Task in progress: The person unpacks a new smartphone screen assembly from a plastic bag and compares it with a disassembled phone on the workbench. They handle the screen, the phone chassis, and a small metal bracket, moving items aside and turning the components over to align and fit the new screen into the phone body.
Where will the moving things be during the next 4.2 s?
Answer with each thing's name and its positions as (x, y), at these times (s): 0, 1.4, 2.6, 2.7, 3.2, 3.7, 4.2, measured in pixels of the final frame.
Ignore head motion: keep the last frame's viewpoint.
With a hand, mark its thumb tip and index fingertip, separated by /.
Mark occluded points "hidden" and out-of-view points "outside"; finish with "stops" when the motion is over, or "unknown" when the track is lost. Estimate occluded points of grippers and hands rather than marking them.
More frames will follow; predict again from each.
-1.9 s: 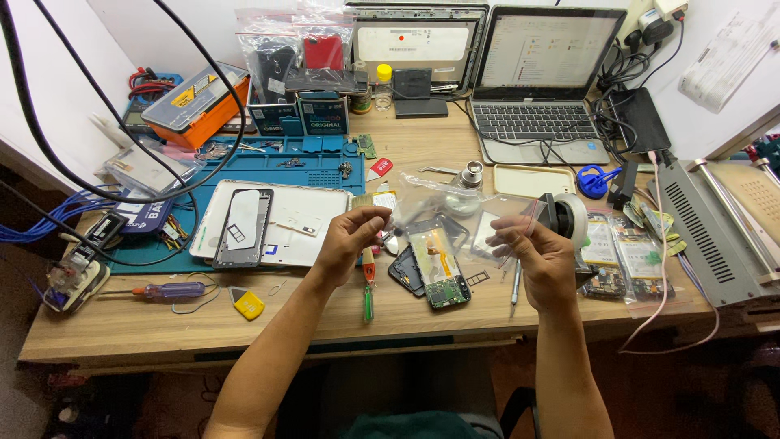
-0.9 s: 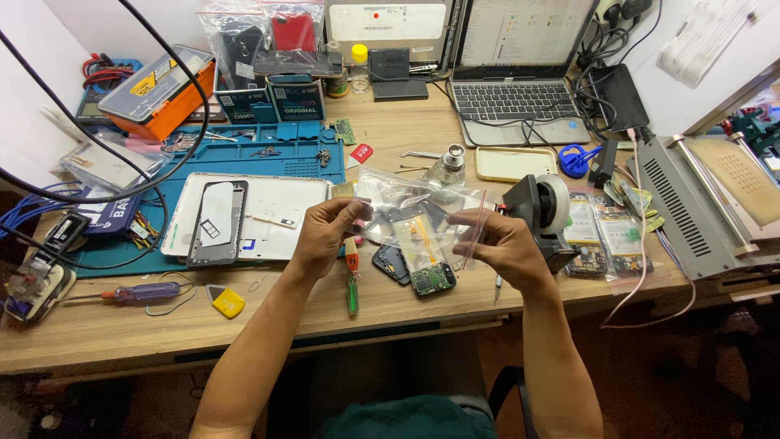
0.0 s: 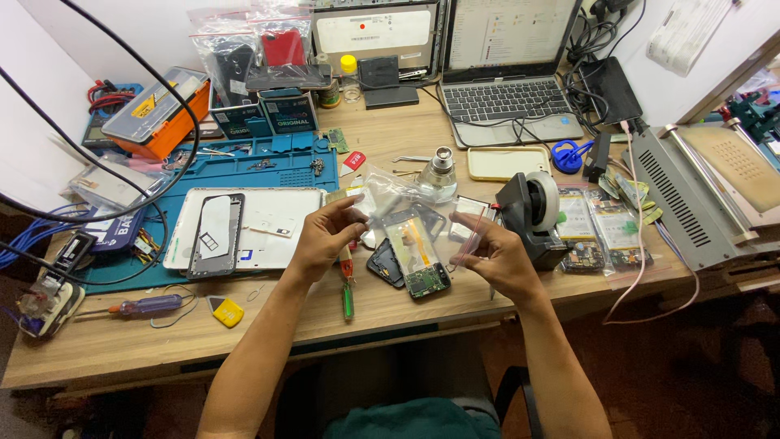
clear plastic zip bag: (420, 219) (422, 217) (426, 215) (427, 215) (430, 214) (443, 215) (438, 215)
left hand: (367, 233)/(363, 201) (369, 203)/(369, 184) (377, 207)/(374, 190) (377, 206)/(374, 190) (380, 207)/(377, 185) (413, 216)/(410, 208) (415, 216)/(410, 205)
right hand: (453, 267)/(456, 222) (449, 258)/(445, 255) (452, 258)/(449, 254) stops

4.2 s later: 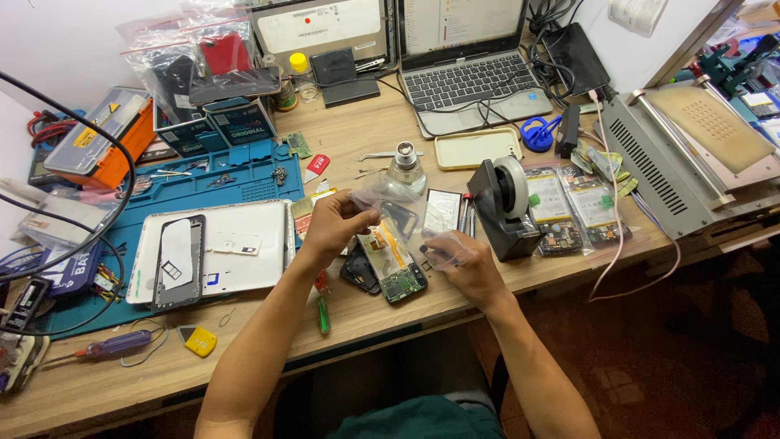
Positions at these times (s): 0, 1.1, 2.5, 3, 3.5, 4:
clear plastic zip bag: (405, 217) (395, 214) (398, 211) (390, 198) (379, 196) (375, 190)
left hand: (381, 220)/(376, 209) (367, 211)/(360, 202) (393, 225)/(394, 225) (385, 219)/(385, 220) (382, 213)/(380, 215) (378, 212)/(378, 217)
right hand: (427, 260)/(423, 253) (430, 254)/(427, 256) (423, 255)/(426, 254) (423, 255)/(421, 252) (412, 251)/(409, 247) (410, 247)/(412, 246)

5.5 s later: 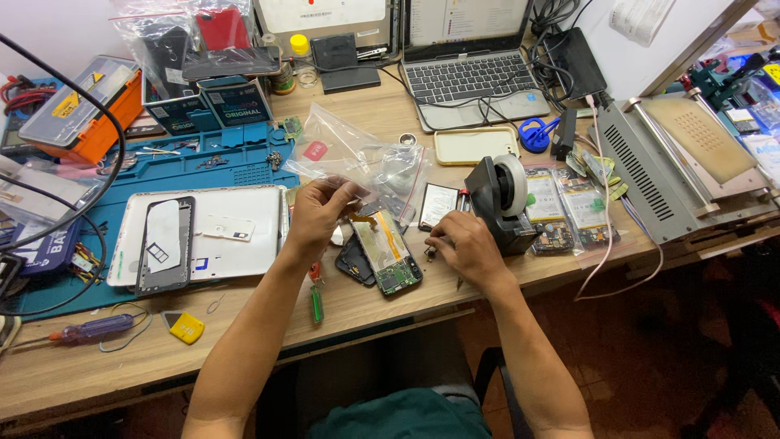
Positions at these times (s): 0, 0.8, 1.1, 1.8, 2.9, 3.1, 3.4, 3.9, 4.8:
clear plastic zip bag: (356, 161) (366, 176) (375, 232) (291, 167) (200, 183) stops
phone chassis with green circuit board: (385, 251) (385, 251) (385, 251) (385, 251) (385, 251) (382, 244) (390, 248) (416, 227) (368, 232)
left hand: (358, 189)/(358, 193) (361, 221)/(355, 184) (323, 193)/(327, 193) (244, 178)/(244, 182) (232, 187)/(191, 162) (245, 189)/(215, 169) (254, 191)/(231, 173) (282, 202)/(268, 176) (352, 269)/(357, 221)
right hand: (428, 245)/(434, 242) (440, 205)/(439, 200) (436, 216)/(432, 217) (464, 204)/(458, 201) (367, 292)/(403, 234) (372, 288)/(406, 231) (388, 283)/(427, 225) (424, 269)/(471, 194) (391, 246)/(366, 170)

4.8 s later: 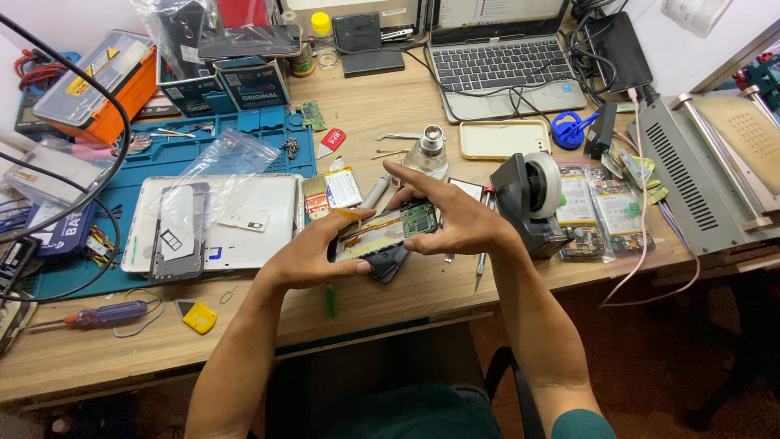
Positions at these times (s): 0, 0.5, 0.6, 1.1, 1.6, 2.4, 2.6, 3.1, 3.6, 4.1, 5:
phone chassis with green circuit board: (385, 230) (355, 191) (353, 192) (349, 190) stops
small black bracket plate: (381, 267) (381, 267) (381, 267) (371, 259) (401, 232) (405, 230) (407, 230) (410, 228) (440, 216) (461, 202) (452, 208)
left hand: (368, 271)/(374, 219) (345, 243)/(340, 191) (344, 243)/(339, 191) (337, 238)/(334, 189) (337, 241)/(334, 189) (338, 240)/(335, 190) (339, 241)/(335, 189) (352, 253)/(330, 190) (355, 255)/(328, 190) (355, 249)/(326, 187) (351, 245)/(323, 184)
right hand: (410, 250)/(388, 167) (388, 264)/(386, 242) (385, 271)/(383, 246) (384, 268)/(372, 242) (409, 234)/(406, 217) (401, 262)/(398, 269) (406, 256)/(403, 259) (426, 233)/(425, 229) (459, 217)/(463, 204) (477, 197)/(476, 192) (372, 308)/(367, 279)

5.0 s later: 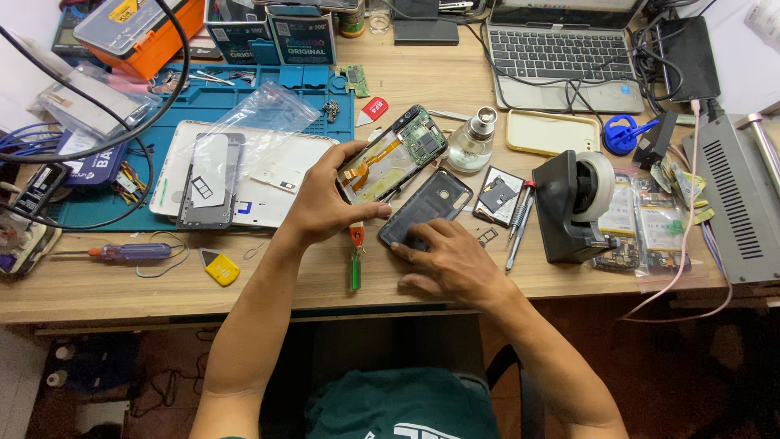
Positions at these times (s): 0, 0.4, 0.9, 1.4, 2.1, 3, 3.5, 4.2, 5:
dark phone back cover: (427, 211) (427, 211) (427, 211) (427, 211) (427, 211) (427, 211) (430, 216) (430, 252) (443, 252)
right hand: (398, 284)/(396, 254) (395, 290)/(404, 248) (405, 249)/(402, 238) (400, 247)/(405, 245) (404, 247)/(403, 242) (478, 232)/(482, 226) (402, 269)/(407, 260) (427, 302)/(426, 300) (432, 302)/(427, 298)

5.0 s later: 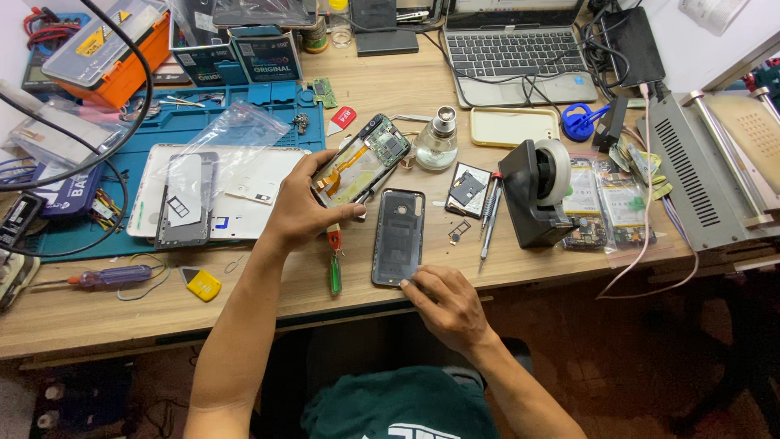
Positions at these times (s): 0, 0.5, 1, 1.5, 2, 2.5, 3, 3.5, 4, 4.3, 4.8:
phone chassis with green circuit board: (361, 163) (362, 164) (360, 164) (357, 164) (368, 174) (389, 188) (385, 214) (385, 213) (383, 208) (369, 184) (362, 175)
dark phone back cover: (397, 238) (384, 249) stops
left hand: (364, 215)/(335, 157) (365, 216)/(335, 158) (363, 215)/(334, 156) (362, 218)/(333, 157) (368, 229)/(345, 163) (377, 247)/(366, 176) (351, 218)/(367, 191) (353, 220)/(369, 191) (354, 216)/(366, 184) (348, 202)/(346, 168) (345, 200)/(337, 160)
right hand: (410, 296)/(404, 292) (447, 269)/(452, 259) (443, 263)/(445, 266) (438, 216)/(440, 214) (417, 193)/(416, 169) (423, 200)/(421, 176) (427, 202)/(414, 187) (428, 197)/(414, 184) (421, 205)/(412, 176) (406, 228)/(413, 196) (378, 230)/(376, 222)

